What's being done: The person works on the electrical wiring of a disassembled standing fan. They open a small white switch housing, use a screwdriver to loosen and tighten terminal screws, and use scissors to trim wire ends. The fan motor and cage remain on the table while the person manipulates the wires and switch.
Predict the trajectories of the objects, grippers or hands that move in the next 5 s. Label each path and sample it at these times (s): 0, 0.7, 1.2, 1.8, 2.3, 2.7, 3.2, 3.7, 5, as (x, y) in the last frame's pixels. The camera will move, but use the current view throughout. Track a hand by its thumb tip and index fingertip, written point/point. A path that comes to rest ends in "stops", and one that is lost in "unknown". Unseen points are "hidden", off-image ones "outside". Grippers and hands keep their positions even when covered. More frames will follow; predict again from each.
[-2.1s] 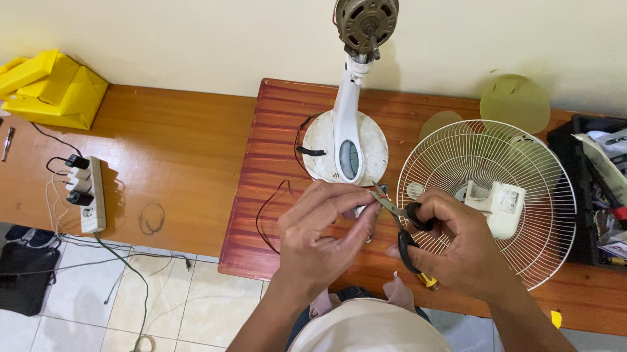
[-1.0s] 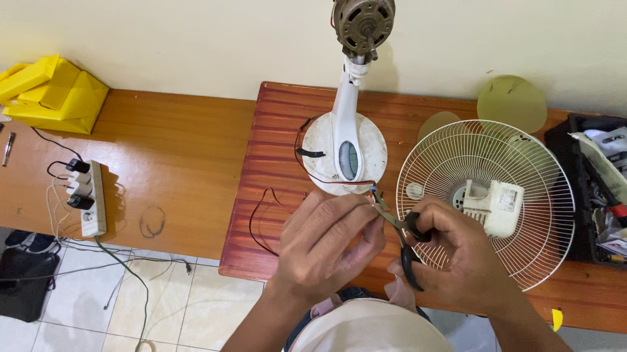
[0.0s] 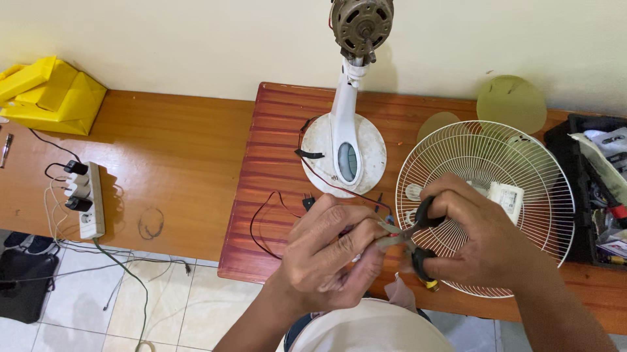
black-handled scissors: (409, 235) (410, 227) (352, 243) (345, 246) stops
red and black power cord: (274, 193) (275, 192) (256, 186) (263, 184) (266, 186) (267, 187) (264, 188) (263, 194) (262, 203)
left hand: (375, 243)/(377, 227) (380, 241)/(383, 227) (363, 199)/(363, 188) (371, 189)/(371, 175) (372, 194)/(378, 177) (375, 193)/(383, 180) (372, 189)/(374, 175) (378, 199)/(378, 186) (376, 195)/(376, 182)
right hand: (416, 263)/(434, 224) (423, 256)/(431, 200) (348, 250)/(343, 225) (392, 196)/(396, 171) (389, 190)/(390, 175) (388, 188)/(393, 177) (401, 179)/(390, 178) (390, 194)/(398, 180) (405, 172)/(406, 164)

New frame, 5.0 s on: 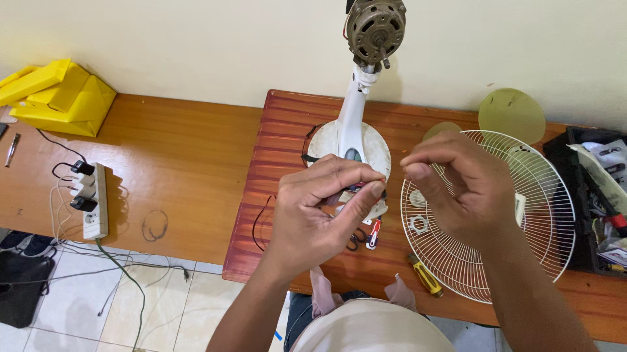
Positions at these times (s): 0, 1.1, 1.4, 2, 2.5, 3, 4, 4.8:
white switch body with brass terminals: (374, 208) (373, 205) (373, 204) (371, 193) (374, 184) (383, 171) (407, 169) hidden
red and black power cord: (271, 197) (268, 188) (270, 189) (266, 186) (277, 180) (290, 175) (313, 180) (330, 190)
left hand: (380, 191)/(381, 179) (377, 188)/(380, 175) (377, 190)/(379, 178) (373, 182)/(375, 170) (379, 168)/(381, 157) (390, 157)/(392, 148) (415, 154)/(416, 145) (444, 161)/(443, 150)
right hand: (407, 171)/(408, 164) (406, 166)/(392, 192) (391, 202)/(395, 176) (400, 184)/(393, 167) (390, 166)/(392, 159) (401, 154)/(402, 150) (440, 144)/(430, 146) (468, 154)/(461, 143)

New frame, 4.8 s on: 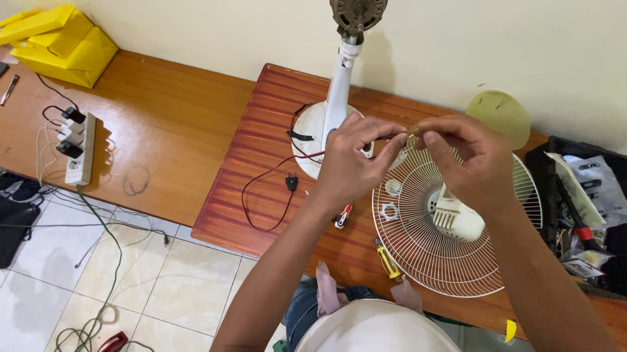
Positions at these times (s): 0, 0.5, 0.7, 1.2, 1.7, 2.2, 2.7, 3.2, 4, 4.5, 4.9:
white switch body with brass terminals: hidden hidden hidden (365, 172) (359, 174) (355, 170) (351, 167) (375, 125) (385, 137) (375, 138) (325, 108)
red and black power cord: (292, 157) (281, 156) (277, 152) (269, 150) (266, 146) (263, 144) (229, 167) (244, 151) (253, 151) (256, 151) (232, 158)
left hand: (403, 142)/(403, 130) (401, 145)/(399, 132) (394, 143)/(396, 128) (383, 149)/(386, 141) (379, 155)/(384, 145) (378, 148)/(383, 140) (371, 144)/(375, 137) (351, 144)/(354, 120) (365, 175)/(354, 152) (360, 161)/(342, 148) (322, 133)/(310, 117)
right hand: (427, 138)/(422, 127) (411, 134)/(418, 134) (407, 133)/(413, 129) (406, 150)/(401, 134) (402, 161)/(397, 144) (391, 149)/(397, 137) (366, 194)/(367, 137) (376, 154)/(398, 126) (386, 159)/(407, 133) (390, 164)/(403, 149) (373, 161)/(381, 128)

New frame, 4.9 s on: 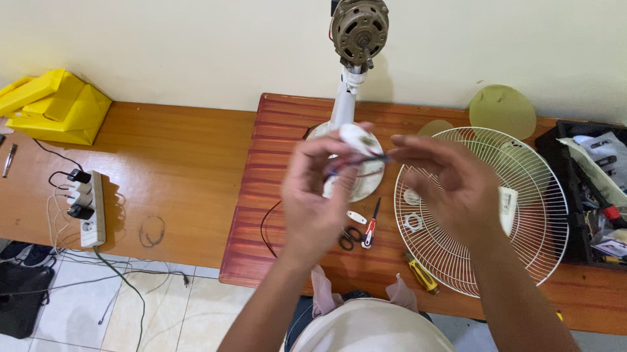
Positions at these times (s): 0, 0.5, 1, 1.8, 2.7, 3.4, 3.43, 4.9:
stars-and-stripes screwdriver: (371, 224) (374, 221) (432, 149) (462, 162) (461, 164) (454, 163) (456, 162) (452, 157)
white switch body with brass terminals: (360, 142) (345, 145) (324, 145) (348, 144) (346, 150) (342, 143) stops
red and black power cord: (274, 206) (274, 214) (315, 172) (328, 179) (325, 179) (322, 170) stops
left hand: (360, 166)/(346, 153) (343, 165)/(336, 149) (328, 170)/(310, 153) (343, 168)/(332, 138) (328, 179)/(332, 140) (335, 163)/(331, 133) (336, 164)/(332, 134) (328, 171)/(325, 137)
right hand: (410, 183)/(413, 149) (363, 225)/(372, 219) (452, 165)/(445, 153) (498, 151)/(493, 148) (484, 172)/(486, 151) (470, 173)/(493, 136) (471, 173)/(495, 135) (480, 172)/(511, 108)

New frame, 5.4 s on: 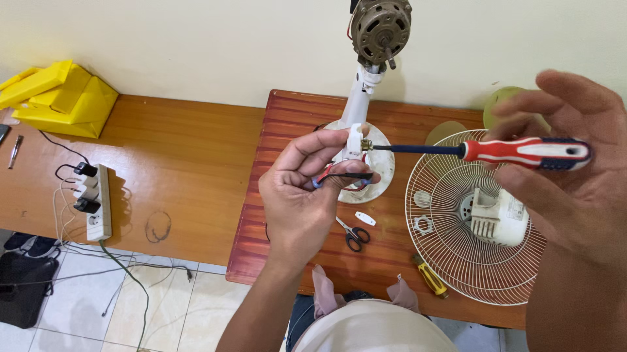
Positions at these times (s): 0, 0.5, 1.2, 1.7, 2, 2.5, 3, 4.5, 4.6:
stars-and-stripes screwdriver: (474, 151) (466, 150) (465, 155) (461, 152) (454, 174) (427, 171) (434, 174) (436, 160) (435, 162)
white switch body with brass terminals: (356, 143) (353, 141) (352, 141) (354, 140) (360, 146) (360, 148) (349, 133) (368, 145) (367, 145)
red and black power cord: (333, 175) (329, 172) (330, 175) (331, 175) (337, 178) (340, 178) (347, 187) (356, 192) (356, 192)
left hand: (344, 167)/(341, 137) (346, 165)/(340, 137) (344, 168)/(341, 136) (347, 168)/(342, 136) (349, 171)/(346, 140) (352, 176)/(343, 140) (359, 175)/(354, 145) (365, 190)/(369, 160) (365, 191)/(369, 162)
right hand: (527, 154)/(529, 92) (502, 147)/(523, 88) (483, 172)/(494, 125) (451, 171)/(455, 143) (399, 177)/(395, 160) (380, 173)/(377, 160) (384, 167)/(388, 156) (388, 157)/(386, 149) (388, 160)/(386, 149)

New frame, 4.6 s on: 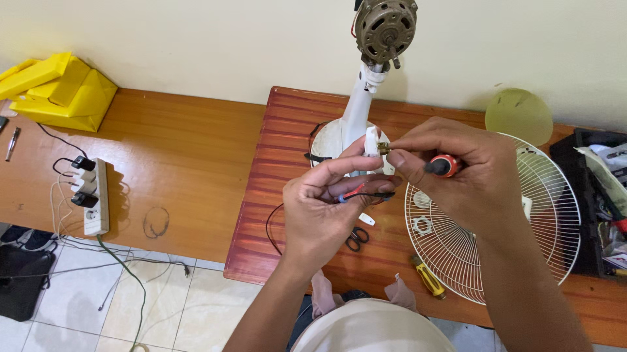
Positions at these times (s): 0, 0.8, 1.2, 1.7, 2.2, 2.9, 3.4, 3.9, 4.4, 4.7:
black-handled scissors: (355, 235) (355, 235) (355, 235) (355, 235) (355, 235) (355, 235) (355, 235) (355, 235) (361, 239) (421, 232)
stars-and-stripes screwdriver: hidden (456, 161) hidden (377, 205) (365, 223) (370, 222) stops
white switch body with brass terminals: (373, 146) (382, 149) (376, 150) (352, 160) (359, 176) (320, 172) (289, 169) stops
red and black power cord: (361, 194) (357, 190) (353, 179) (335, 179) (292, 206) (290, 203) (294, 198) (290, 203) (288, 205) (281, 207)
left hand: (370, 193)/(375, 163) (368, 190)/(373, 157) (376, 175)/(373, 158) (348, 178)/(347, 155) (354, 189)/(354, 170) (350, 192)/(346, 156) (374, 192)/(371, 182) (354, 194)/(353, 188) (371, 195)/(370, 187) (373, 196)/(371, 186)
right hand: (395, 162)/(393, 151) (402, 157)/(404, 144) (396, 163)/(398, 147) (370, 210)/(373, 211) (367, 220)/(370, 209) (382, 192)/(372, 181) (385, 184)/(380, 178) (368, 212)/(368, 215) (362, 252)/(366, 246) (411, 263)/(415, 231)

